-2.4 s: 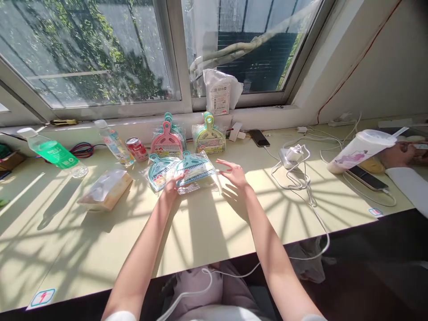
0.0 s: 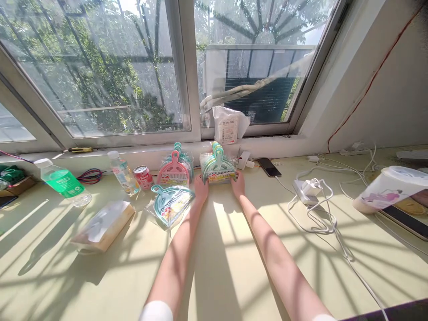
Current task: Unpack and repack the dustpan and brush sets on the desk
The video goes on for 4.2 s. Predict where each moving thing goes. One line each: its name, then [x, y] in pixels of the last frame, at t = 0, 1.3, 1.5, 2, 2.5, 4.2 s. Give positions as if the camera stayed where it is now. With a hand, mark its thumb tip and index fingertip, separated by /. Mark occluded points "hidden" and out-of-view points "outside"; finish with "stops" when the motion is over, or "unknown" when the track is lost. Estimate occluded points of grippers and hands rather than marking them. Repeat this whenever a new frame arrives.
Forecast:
teal dustpan: [173, 203] [177, 228] [179, 228] [189, 227] [202, 216] [207, 218]
small teal brush: [174, 202] [177, 226] [179, 226] [187, 226] [201, 219] [209, 223]
yellow printed label card: [177, 210] [177, 238] [179, 237] [191, 237] [206, 231] [231, 216]
clear plastic bag: [173, 207] [178, 233] [180, 233] [189, 232] [202, 222] [187, 219]
left hand: [207, 180]/[204, 175] [168, 225]/[152, 211] [168, 226]/[152, 212] [174, 233]/[169, 224] [191, 214]/[191, 208] [169, 203]/[162, 196]
right hand: [231, 176]/[232, 172] [218, 184]/[215, 180] [217, 183]/[215, 178] [222, 187]/[217, 186] [214, 208]/[215, 201] [220, 220]/[227, 217]

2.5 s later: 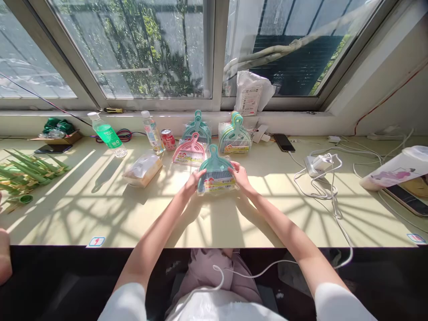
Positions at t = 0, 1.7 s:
yellow printed label card: [218, 184] [242, 172]
clear plastic bag: [216, 177] [205, 171]
left hand: [208, 168]/[208, 165] [191, 156]/[186, 151]
right hand: [227, 167]/[228, 163] [233, 173]/[238, 173]

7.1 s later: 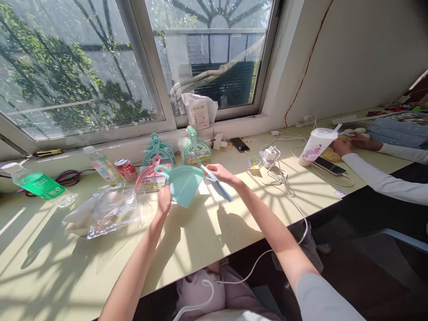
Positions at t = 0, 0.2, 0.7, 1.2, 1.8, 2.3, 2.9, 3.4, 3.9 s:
teal dustpan: [185, 184] [198, 188] [202, 191] [216, 194] [219, 189] [207, 186] [194, 178] [196, 176] [198, 174]
small teal brush: [218, 185] [229, 189] [226, 187] [215, 198] [216, 194] [207, 187] [195, 179] [196, 175] [199, 173]
yellow printed label card: [254, 166] [254, 166] [254, 166] [254, 166] [254, 166] [254, 166] [248, 167] [199, 180] [204, 179]
left hand: [170, 179]/[174, 188] [182, 180]/[184, 187] [187, 186]/[189, 190] [197, 187]/[204, 181] [207, 184]/[208, 183] [202, 183]/[197, 177] [188, 173]/[190, 173] [195, 182]/[191, 179] [197, 182]/[194, 176]
right hand: [204, 172]/[202, 177] [226, 177]/[229, 177] [221, 178]/[224, 177] [209, 185]/[212, 185] [210, 182]/[209, 182] [217, 166]/[215, 166] [236, 168]/[237, 169] [190, 188]/[190, 186] [202, 178]/[205, 177]

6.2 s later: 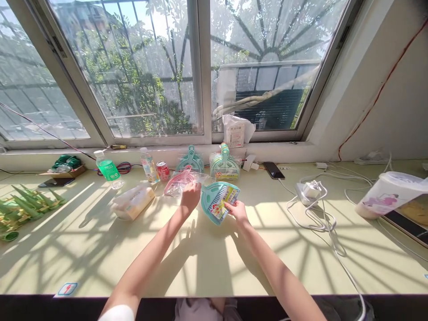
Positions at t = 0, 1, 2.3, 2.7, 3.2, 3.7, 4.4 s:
teal dustpan: [219, 201] [233, 184] [238, 182] [231, 183] [235, 183] [239, 183] [239, 187]
small teal brush: [220, 200] [234, 184] [239, 182] [232, 182] [238, 182] [241, 183] [240, 185]
yellow printed label card: [224, 202] [237, 195] [242, 192] [242, 192] [245, 190] [247, 192] [243, 195]
clear plastic bag: [183, 184] hidden [235, 176] [230, 177] [234, 178] [238, 180] [240, 188]
right hand: [222, 201]/[228, 201] [233, 193]/[237, 195] [237, 193]/[240, 193] [231, 195]/[235, 194] [235, 193]/[238, 193] [238, 191]/[242, 194] [239, 193]/[243, 195]

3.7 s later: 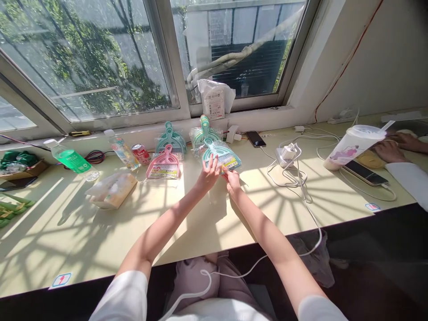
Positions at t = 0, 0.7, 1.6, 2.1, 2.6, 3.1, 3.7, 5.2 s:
teal dustpan: [220, 157] [221, 160] [195, 168] [196, 169] [201, 172] [214, 159] [204, 142] [207, 143]
small teal brush: [222, 156] [221, 159] [195, 167] [196, 168] [201, 170] [214, 158] [204, 141] [207, 143]
yellow printed label card: [227, 164] [224, 168] [197, 175] [197, 175] [203, 178] [214, 167] [205, 149] [207, 151]
clear plastic bag: [218, 153] [221, 161] [195, 170] [196, 171] [202, 174] [214, 161] [204, 143] [207, 145]
pink dustpan: [164, 164] [164, 164] [164, 164] [164, 164] [164, 164] [164, 164] [164, 164] [186, 189]
small pink brush: [164, 164] [164, 164] [164, 164] [164, 164] [164, 164] [164, 164] [164, 164] [187, 188]
yellow printed label card: [164, 173] [164, 173] [164, 173] [164, 173] [164, 173] [164, 173] [164, 173] [188, 203]
clear plastic bag: [164, 167] [164, 167] [164, 167] [164, 167] [164, 167] [164, 167] [164, 167] [187, 194]
left hand: [215, 171]/[223, 165] [212, 160]/[216, 161] [190, 176]/[189, 175] [193, 179]/[189, 180] [196, 184]/[196, 177] [202, 166]/[201, 169] [194, 155]/[193, 153] [174, 187]/[171, 182]
right hand: [220, 165]/[224, 166] [221, 166]/[225, 167] [208, 177]/[204, 177] [209, 175]/[207, 178] [211, 175]/[212, 163] [223, 161]/[226, 158] [216, 147]/[221, 142] unknown

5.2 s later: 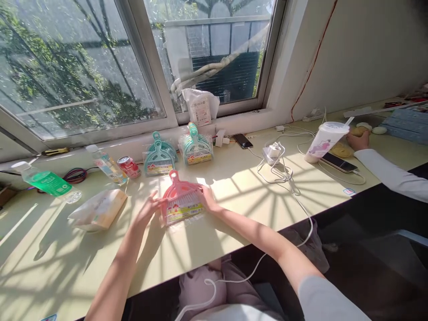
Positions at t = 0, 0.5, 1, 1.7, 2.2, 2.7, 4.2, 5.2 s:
pink dustpan: [181, 198] [181, 184] [170, 182] [184, 184] [196, 180] [193, 186] [180, 197] [206, 192]
small pink brush: [182, 196] [183, 185] [173, 183] [187, 185] [199, 181] [196, 187] [216, 187] [206, 195]
yellow printed label card: [185, 211] [194, 200] [223, 198] [243, 176] stops
clear plastic bag: [183, 202] [182, 186] [171, 184] [179, 185] [143, 186] [120, 206] stops
left hand: [169, 197]/[165, 192] [172, 185]/[173, 186] [159, 185]/[162, 181] [172, 188]/[175, 181] [123, 194]/[129, 193] [184, 181]/[189, 180] [168, 188]/[162, 194] [184, 195]/[190, 193]

